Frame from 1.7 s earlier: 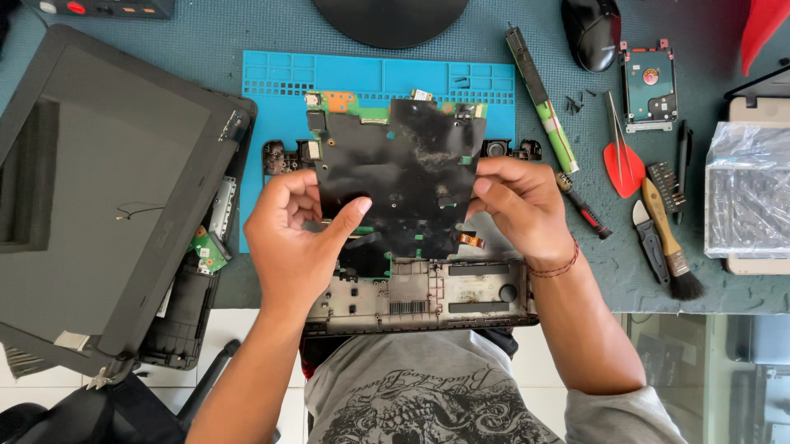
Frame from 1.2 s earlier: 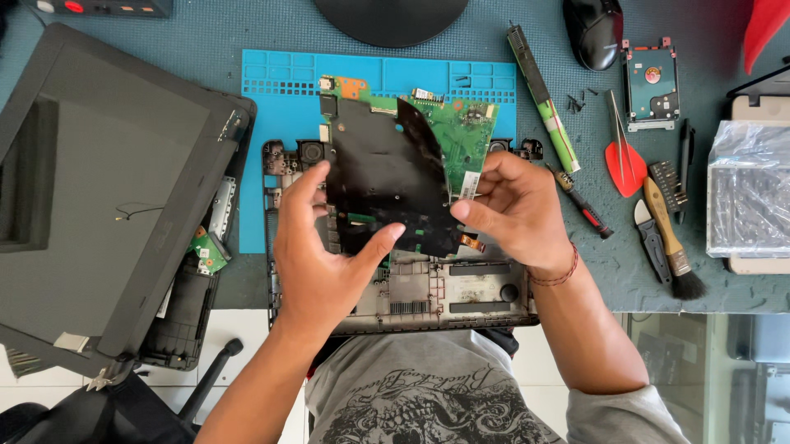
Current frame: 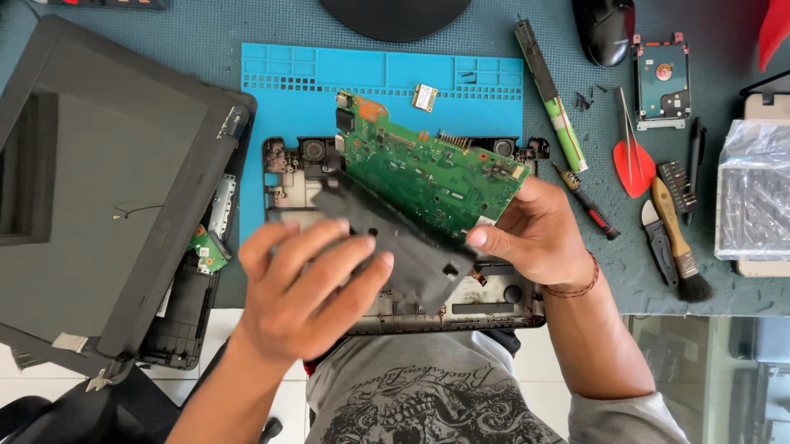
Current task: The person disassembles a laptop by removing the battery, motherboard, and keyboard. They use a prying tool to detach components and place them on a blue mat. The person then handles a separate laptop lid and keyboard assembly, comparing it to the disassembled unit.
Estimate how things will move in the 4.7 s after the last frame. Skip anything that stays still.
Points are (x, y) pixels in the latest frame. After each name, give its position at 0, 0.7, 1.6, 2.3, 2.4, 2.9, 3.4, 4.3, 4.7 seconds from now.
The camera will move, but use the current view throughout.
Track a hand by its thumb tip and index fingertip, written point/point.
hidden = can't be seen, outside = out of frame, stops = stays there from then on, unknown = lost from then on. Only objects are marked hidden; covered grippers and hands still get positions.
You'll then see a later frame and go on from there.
green motherboard with black film: (422, 183) (418, 188) (443, 157) (435, 185) (438, 183) (470, 144) (486, 139) (435, 172) (391, 157)
left hand: (384, 260)/(386, 270) (375, 344)/(385, 337) (384, 250)/(340, 201) (384, 207)/(365, 143) (401, 219)/(392, 163) (396, 315)/(396, 316) (412, 356)/(411, 358) (474, 320)/(444, 200) (364, 219)/(378, 233)
right hand: (476, 244)/(472, 204) (478, 246)/(475, 195) (500, 183)/(494, 157) (489, 216)/(485, 179) (491, 214)/(488, 184) (529, 193)/(526, 156) (543, 203)/(551, 161) (493, 188)/(500, 185) (455, 214)/(444, 162)

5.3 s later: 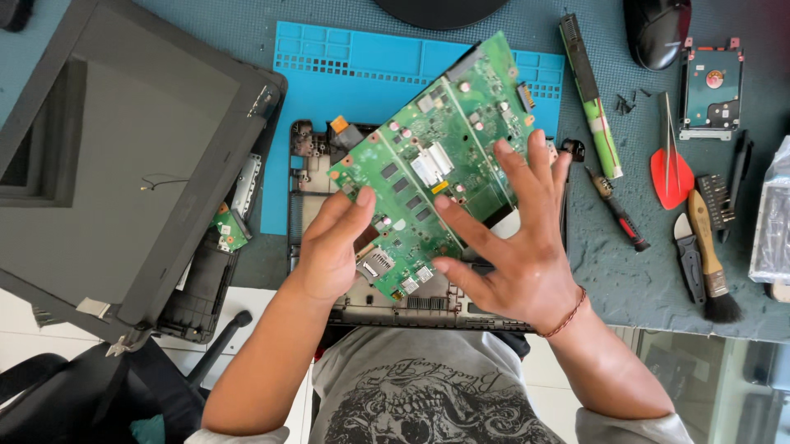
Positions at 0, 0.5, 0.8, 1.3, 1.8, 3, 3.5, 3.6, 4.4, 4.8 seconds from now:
green motherboard with black film: (434, 166) (431, 184) (417, 173) (424, 198) (441, 169) (435, 175) (434, 175) (437, 174) (442, 167) (442, 169)
left hand: (366, 204)/(354, 228) (369, 200)/(389, 168) (343, 193)/(337, 172) (347, 206)/(355, 170) (396, 278)/(364, 198) (431, 256)/(399, 191) (435, 254)/(393, 173) (435, 263)/(404, 186) (417, 269)/(413, 209) (409, 261)/(406, 205)
right hand: (438, 269)/(439, 215) (413, 278)/(415, 204) (440, 267)/(452, 205) (528, 196)/(527, 163) (535, 193)/(541, 141) (526, 206)/(528, 171) (525, 207)/(526, 170) (527, 205)/(528, 170) (534, 202)/(536, 165) (538, 203)/(538, 167)

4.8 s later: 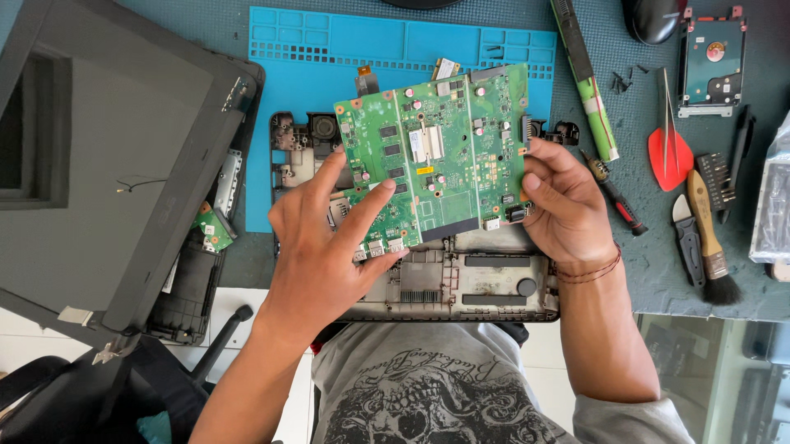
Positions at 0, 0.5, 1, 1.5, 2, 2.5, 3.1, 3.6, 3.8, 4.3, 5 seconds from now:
green motherboard with black film: (432, 158) (462, 128) (563, 60) (539, 68) (466, 120) (463, 127) (466, 127) (460, 241) (427, 256) (407, 218) (408, 210)
left hand: (401, 255)/(393, 199) (392, 229)/(380, 204) (252, 240)/(275, 244) (294, 221)/(285, 228) (341, 214)/(322, 167) (348, 203)/(330, 168) (350, 204)/(333, 172) (307, 215)/(322, 216) (281, 205)/(301, 219) (291, 205)/(310, 213) (263, 234)/(279, 243)
right hand: (532, 190)/(532, 153) (551, 177)/(554, 139) (617, 153)/(638, 120) (605, 157)/(626, 124) (557, 179)/(569, 141) (559, 183)/(565, 150) (555, 180)/(564, 146) (549, 245)/(546, 217) (517, 232)/(500, 243) (482, 189)/(470, 201) (483, 191)/(469, 187)

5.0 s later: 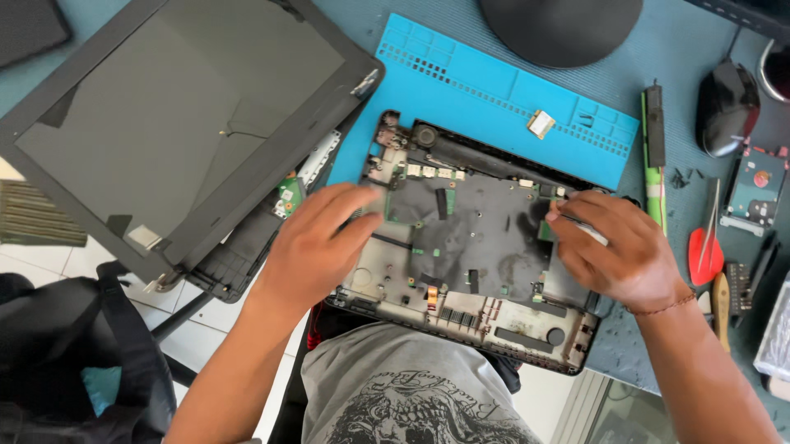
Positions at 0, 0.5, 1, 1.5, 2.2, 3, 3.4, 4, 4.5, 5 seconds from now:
black laptop screen lid: (197, 111) (197, 111) (217, 117) (189, 97) (165, 98) (182, 107) (174, 108) (165, 100) (175, 104) (180, 110)
small green circuit board: (289, 196) (289, 196) (289, 196) (289, 196) (289, 196) (289, 196) (289, 196) (258, 177) (260, 189) (461, 77)
small gray cooling fan: hidden hidden hidden (285, 123) (285, 123) (385, 85) (443, 75) (432, 78) stops
left hand: (359, 215)/(371, 228) (98, 289)/(58, 273) (201, 277)/(160, 269) (104, 273)/(61, 258) (52, 257)/(12, 246) (141, 263)/(102, 253) (145, 259)/(99, 247) (112, 250)/(70, 248) (140, 253)/(94, 260) (164, 255)/(121, 262)
right hand: (566, 236)/(555, 229) (374, 134)/(377, 73) (368, 122)/(385, 64) (370, 116)/(371, 93) (326, 144)/(327, 107) (382, 116)/(392, 73) (441, 108)/(447, 65) (273, 227)/(258, 168) (276, 215)/(270, 193) (464, 88)/(466, 72)

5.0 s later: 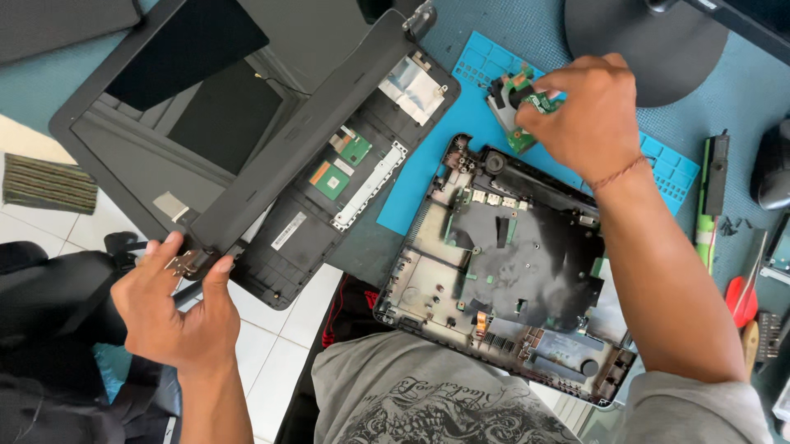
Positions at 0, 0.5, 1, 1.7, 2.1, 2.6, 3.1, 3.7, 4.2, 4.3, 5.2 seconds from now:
black laptop screen lid: (235, 105) (228, 104) (172, 94) (231, 95) (254, 95) (248, 89) (245, 90) (162, 109) (142, 109) (160, 120) (266, 141)
laptop keyboard top case: (318, 191) (318, 191) (318, 191) (318, 191) (318, 191) (318, 191) (318, 191) (280, 165) (305, 164) (361, 187) (568, 203)
silver optical disc drive: (254, 226) (254, 226) (227, 221) (478, 131) (555, 69) (569, 54) (542, 64) stops
left hand: (228, 266)/(184, 269) (200, 267)/(150, 260) (178, 262)/(122, 263) (188, 266)/(139, 256) (207, 264)/(161, 267) (203, 263)/(154, 266) (204, 271)/(157, 262) (133, 253)/(85, 248) (106, 255)/(62, 252) (122, 259)/(70, 249) (253, 275)/(219, 270)
right hand: (531, 114)/(535, 99) (398, 152)/(403, 113) (226, 255)/(263, 183) (466, 218)/(524, 118) (519, 141)/(591, 72) (539, 122)/(614, 69) (490, 138)/(571, 51) (394, 121)/(434, 70) (478, 126)/(475, 126) (525, 150)/(521, 148) (749, 238)/(742, 222)

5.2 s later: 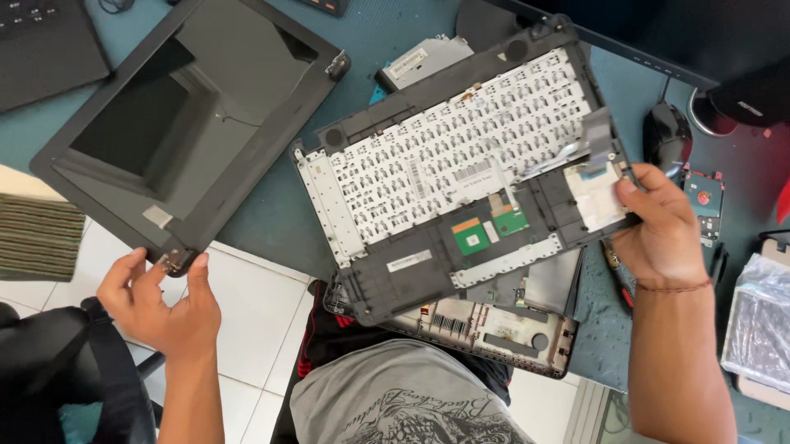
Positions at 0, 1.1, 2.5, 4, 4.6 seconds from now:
laptop keyboard top case: (463, 173) (498, 147) (497, 102) (441, 130) (420, 138)
left hand: (202, 264)/(173, 265) (361, 218)/(343, 176) (535, 234)/outside (323, 152)/(297, 111) (318, 156)/(307, 125)
right hand: (625, 191)/(618, 179) (640, 201)/(640, 182) (670, 216)/(679, 177) (583, 290)/(599, 233) (594, 275)/(618, 235)

